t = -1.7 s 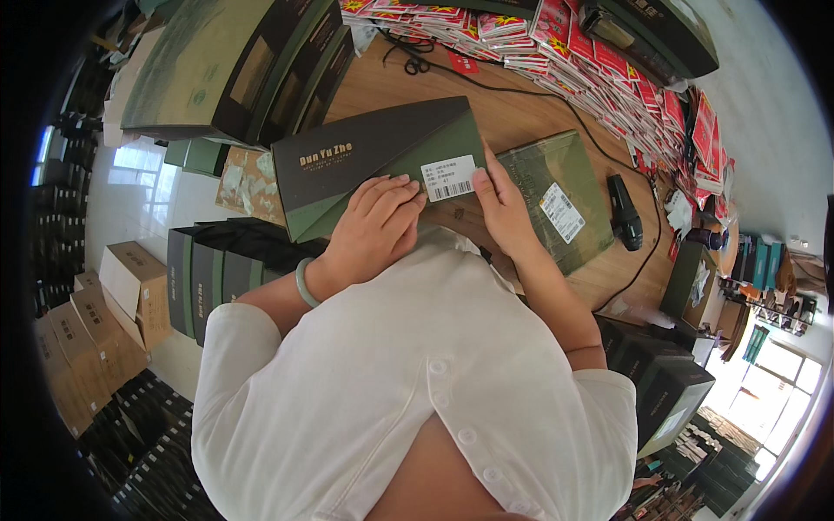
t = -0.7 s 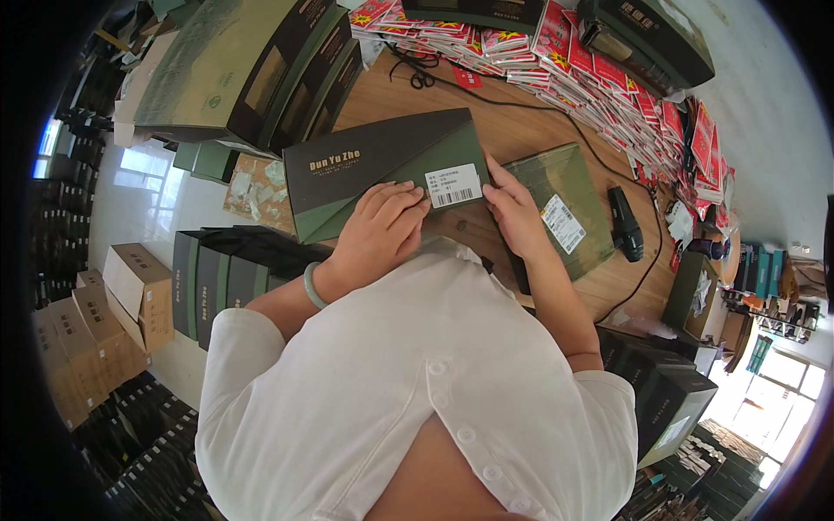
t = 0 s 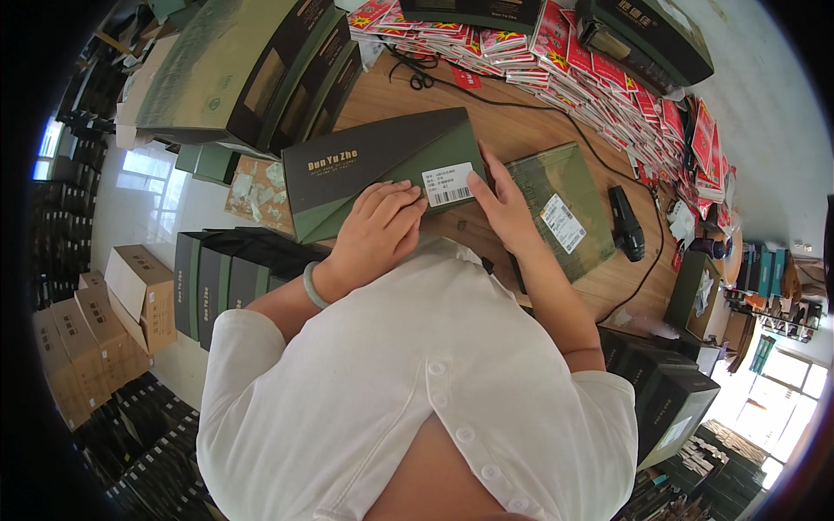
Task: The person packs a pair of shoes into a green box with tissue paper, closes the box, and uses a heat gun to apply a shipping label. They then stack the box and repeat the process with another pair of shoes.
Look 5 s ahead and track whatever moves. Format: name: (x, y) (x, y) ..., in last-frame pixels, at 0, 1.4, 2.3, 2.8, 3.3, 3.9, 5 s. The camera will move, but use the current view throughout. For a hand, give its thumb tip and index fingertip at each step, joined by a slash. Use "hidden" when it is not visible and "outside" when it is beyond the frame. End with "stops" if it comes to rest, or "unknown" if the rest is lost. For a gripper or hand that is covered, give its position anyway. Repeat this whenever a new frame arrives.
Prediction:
green shoe box with small barcode label: (383, 171) (382, 170) outside (211, 53) (206, 28) stops
worn green shoe box with shipping label: (562, 212) (562, 212) (562, 212) (562, 212) (562, 212) (548, 215) (499, 390)
left hand: (413, 220)/(424, 202) (278, 199)/(295, 194) (163, 40)/(212, 19) (123, 116)/(146, 91) (142, 113)/(151, 100) (307, 216)/(305, 208) (422, 298)/(427, 294)
right hand: (468, 180)/(477, 143) (499, 124)/(460, 134) (459, 59)/(429, 46) (303, 36)/(295, 35) (299, 46)/(317, 13) (571, 260)/(573, 263) (482, 433)/(483, 424)

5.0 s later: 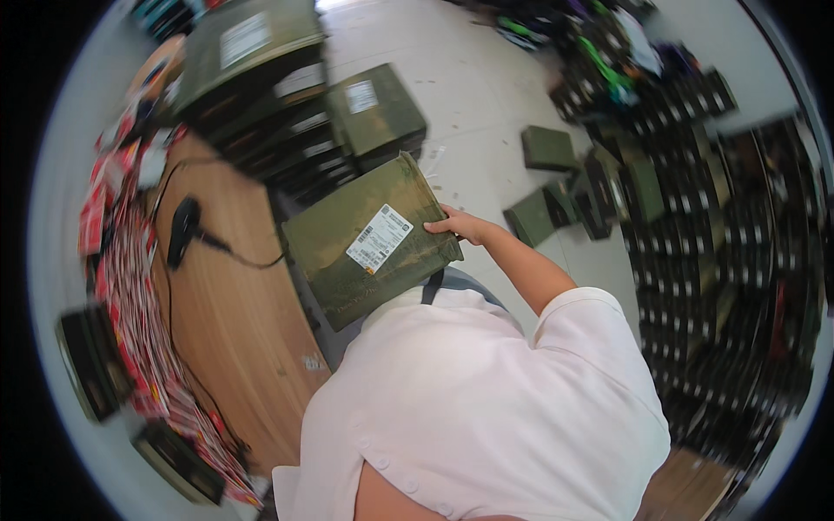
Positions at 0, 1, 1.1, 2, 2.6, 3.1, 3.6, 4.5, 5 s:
worn green shoe box with shipping label: (371, 241) (657, 181) (657, 181) hidden hidden hidden hidden hidden hidden
dark purple water bottle: (149, 114) (149, 114) (149, 114) (149, 114) (149, 114) (157, 114) (162, 118) (102, 312) (128, 411)
left hand: (360, 342)/(358, 335) (395, 251)/(391, 254) (394, 261)/(388, 262) (385, 371)/(382, 370) (348, 366)/(348, 365) (297, 345)/(302, 355) (297, 338)/(304, 344) (295, 379)/(286, 384) (257, 438)/(246, 443)
right hand: (425, 227)/(427, 212) (637, 216)/(627, 222) (599, 220)/(591, 222) (382, 200)/(390, 202) (150, 171)/(152, 158) (154, 107)/(156, 87) (155, 120)/(154, 102) (106, 277)/(107, 295) (105, 361)/(112, 374)

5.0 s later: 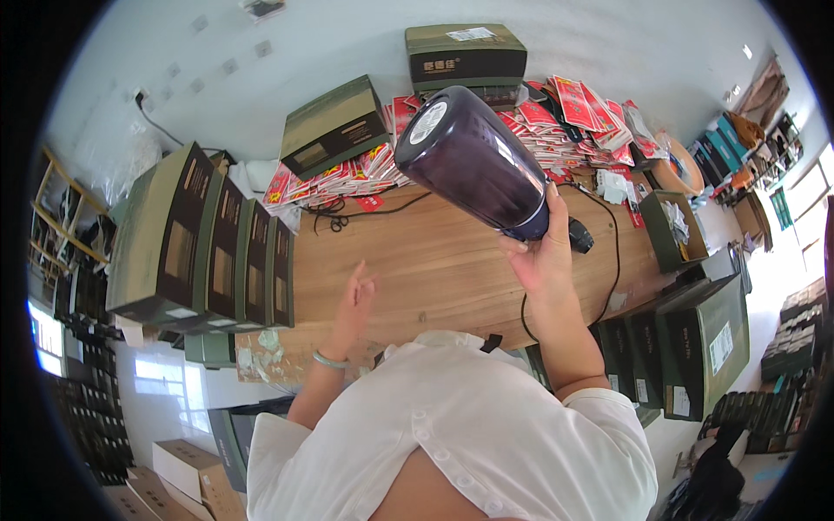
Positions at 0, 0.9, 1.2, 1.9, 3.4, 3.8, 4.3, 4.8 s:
dark purple water bottle: (474, 163) (467, 235) (454, 230) (478, 242) (510, 297) stops
left hand: (371, 287)/(363, 263) (417, 240)/(443, 235) (401, 233)/(430, 231) (411, 263)/(458, 253) (410, 308)/(488, 272) stops
right hand: (559, 186)/(537, 181) (487, 185)/(482, 198) (479, 183)/(474, 197) (497, 228)/(493, 167) (657, 308)/(525, 286) (642, 316)/(519, 281) (637, 317)/(517, 276) (635, 320)/(516, 281)

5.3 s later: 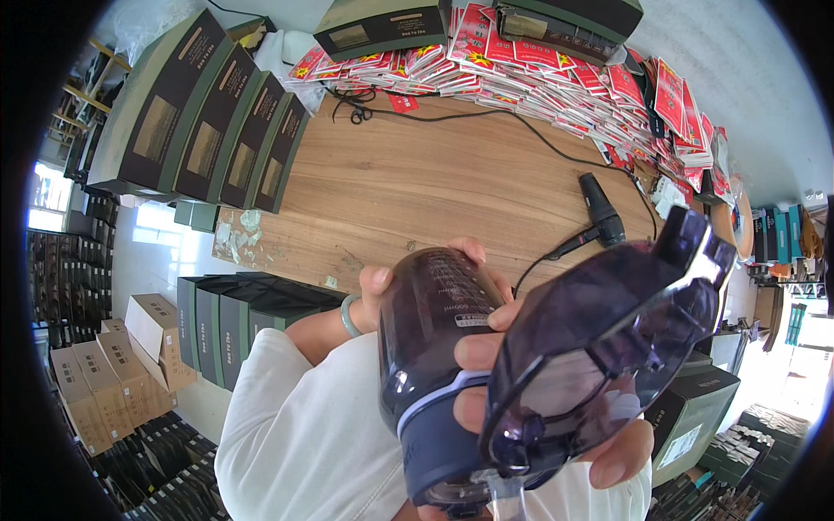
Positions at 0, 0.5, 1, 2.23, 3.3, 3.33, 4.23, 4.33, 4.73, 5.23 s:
dark purple water bottle: (447, 374) (448, 374) (447, 373) (445, 373) (495, 231) (497, 229) (542, 180) (596, 176) (685, 234) (680, 253)
left hand: (354, 262)/(477, 256) (354, 264)/(479, 254) (355, 266)/(480, 258) (352, 263)/(476, 258) (426, 220)/(483, 239) (426, 219)/(483, 237) (491, 165)/(502, 171) (500, 176)/(498, 179) (429, 250)/(425, 251) (432, 250)/(428, 247)
right hand: (625, 461)/(509, 304) (614, 465)/(513, 311) (626, 471)/(512, 317) (621, 475)/(508, 317) (475, 287)/(603, 183) (473, 271)/(591, 185) (595, 164)/(598, 146) (614, 161)/(626, 150) (690, 221)/(707, 226) (691, 243)/(710, 254)

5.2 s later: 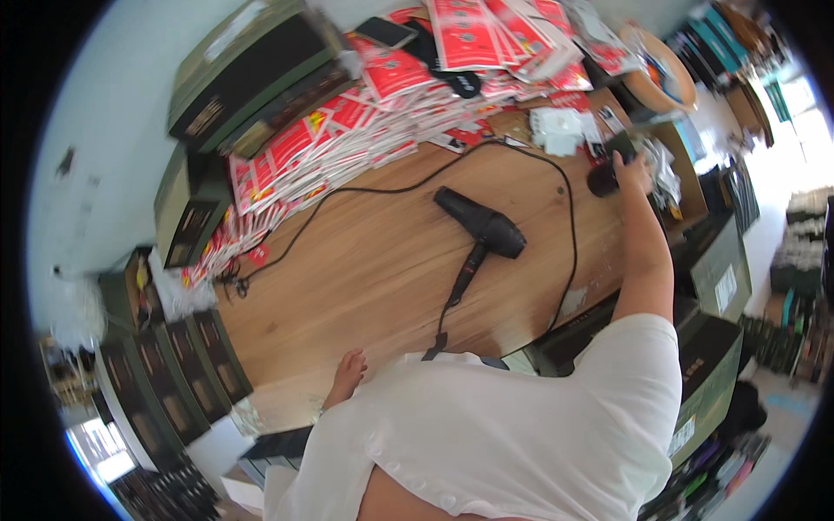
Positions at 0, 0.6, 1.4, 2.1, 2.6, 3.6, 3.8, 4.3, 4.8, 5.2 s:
green shoe box with mountain print: (266, 509) (266, 509) outside outside outside (261, 435) (254, 426) (260, 415) (284, 417) (370, 403)
green shoe box with mountain print: (192, 206) (192, 206) (192, 206) (192, 206) (192, 206) (192, 206) (187, 203) (175, 222) (183, 366) (222, 489)
left hand: (360, 357)/(360, 351) (373, 398)/(369, 393) (358, 498)/(372, 497) (341, 515)/(343, 507) (289, 431)/(282, 416) (197, 250)/(221, 235) (186, 218)/(220, 210) (180, 238)/(211, 237) (194, 379)/(220, 354) (248, 484)/(257, 456)
right hand: (616, 154)/(646, 148) (402, 303)/(388, 280) (331, 440)/(325, 428) (305, 483)/(295, 474) (420, 384)/(423, 395) (399, 359)/(409, 346) (404, 363)/(411, 352) (412, 359)/(419, 349) (390, 342)/(400, 332) (374, 323)/(387, 302)

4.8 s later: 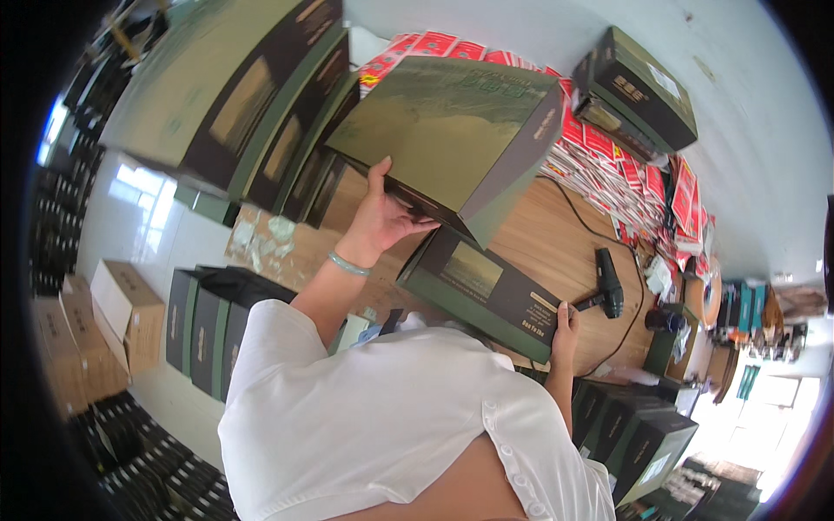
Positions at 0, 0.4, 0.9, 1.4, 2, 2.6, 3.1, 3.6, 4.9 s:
green shoe box with mountain print: (482, 293) (543, 317) (477, 269) (481, 276) (464, 255) (485, 239) (477, 238) (423, 219) (438, 244)
green shoe box with mountain print: (450, 141) (431, 332) (247, 387) (206, 350) (219, 333) stops
black heat gun (hair dryer): (610, 287) (610, 287) (610, 287) (610, 287) (610, 287) (610, 287) (610, 287) (606, 287) (643, 273)
left hand: (383, 156)/(429, 174) (343, 338)/(389, 308) (256, 422)/(259, 392) (227, 361)/(236, 379) (411, 272)/(406, 260) (434, 276)/(441, 253) (426, 296)/(444, 259) (360, 276)/(375, 238) (357, 252)/(359, 248)
right hand: (565, 304)/(559, 303) (567, 284)/(564, 278) (561, 272)/(557, 268) (564, 283)/(561, 274) (491, 340)/(482, 326) (442, 315)/(452, 294) (541, 317)/(549, 316) (564, 294)/(575, 287) (504, 292)/(486, 291)

